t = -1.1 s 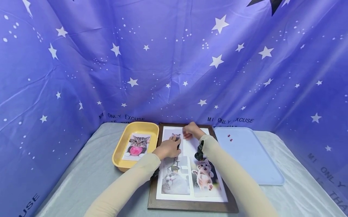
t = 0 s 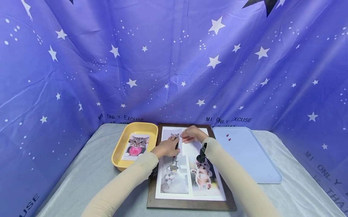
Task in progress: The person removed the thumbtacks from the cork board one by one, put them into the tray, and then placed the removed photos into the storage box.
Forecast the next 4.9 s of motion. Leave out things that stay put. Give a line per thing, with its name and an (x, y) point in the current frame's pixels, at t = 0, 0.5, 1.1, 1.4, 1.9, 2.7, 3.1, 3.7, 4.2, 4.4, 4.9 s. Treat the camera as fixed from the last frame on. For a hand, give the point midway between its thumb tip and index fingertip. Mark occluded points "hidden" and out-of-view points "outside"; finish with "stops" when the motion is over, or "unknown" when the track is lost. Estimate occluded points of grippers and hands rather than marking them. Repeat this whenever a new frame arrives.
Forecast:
gray cat photo: (172, 140) (172, 140) (172, 141) (172, 141) (172, 140) (171, 139) (172, 139) (173, 138) (174, 136) (174, 135) (174, 132)
left hand: (182, 145) (175, 130) (137, 121) (128, 126) (123, 135) stops
right hand: (182, 137) (183, 137) (183, 136) (183, 136) (183, 135) (182, 135) (183, 135) (184, 134) (185, 133) (185, 132) (185, 130)

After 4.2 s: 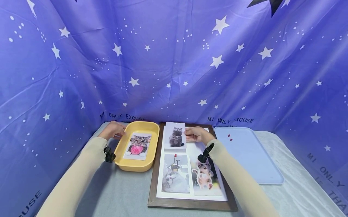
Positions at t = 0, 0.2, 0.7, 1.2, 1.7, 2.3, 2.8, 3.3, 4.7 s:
gray cat photo: (175, 136) (176, 134) (175, 131) (173, 129) (168, 131) (162, 134) (158, 136) (154, 138) (147, 140)
right hand: (186, 133) (186, 132) (186, 130) (183, 127) (178, 125) (172, 127) (168, 129) (164, 130) (155, 133)

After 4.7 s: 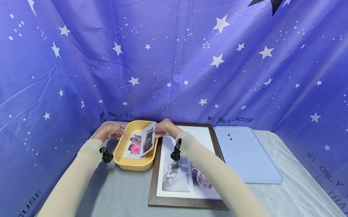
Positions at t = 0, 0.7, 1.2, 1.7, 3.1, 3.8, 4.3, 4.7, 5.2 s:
gray cat photo: (147, 139) (145, 140) (143, 141) (142, 141) (140, 142) stops
right hand: (155, 132) (154, 133) (153, 133) (153, 134) (151, 134) stops

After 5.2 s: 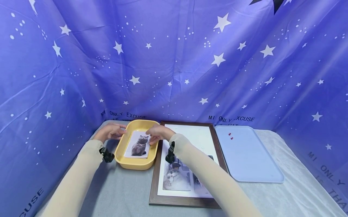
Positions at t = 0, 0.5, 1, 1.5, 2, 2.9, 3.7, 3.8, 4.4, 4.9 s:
left hand: (128, 130) (129, 129) (159, 119) (185, 138) (196, 166) (188, 179) (188, 180) stops
right hand: (150, 134) (148, 134) (162, 126) (177, 131) (178, 142) (179, 155) stops

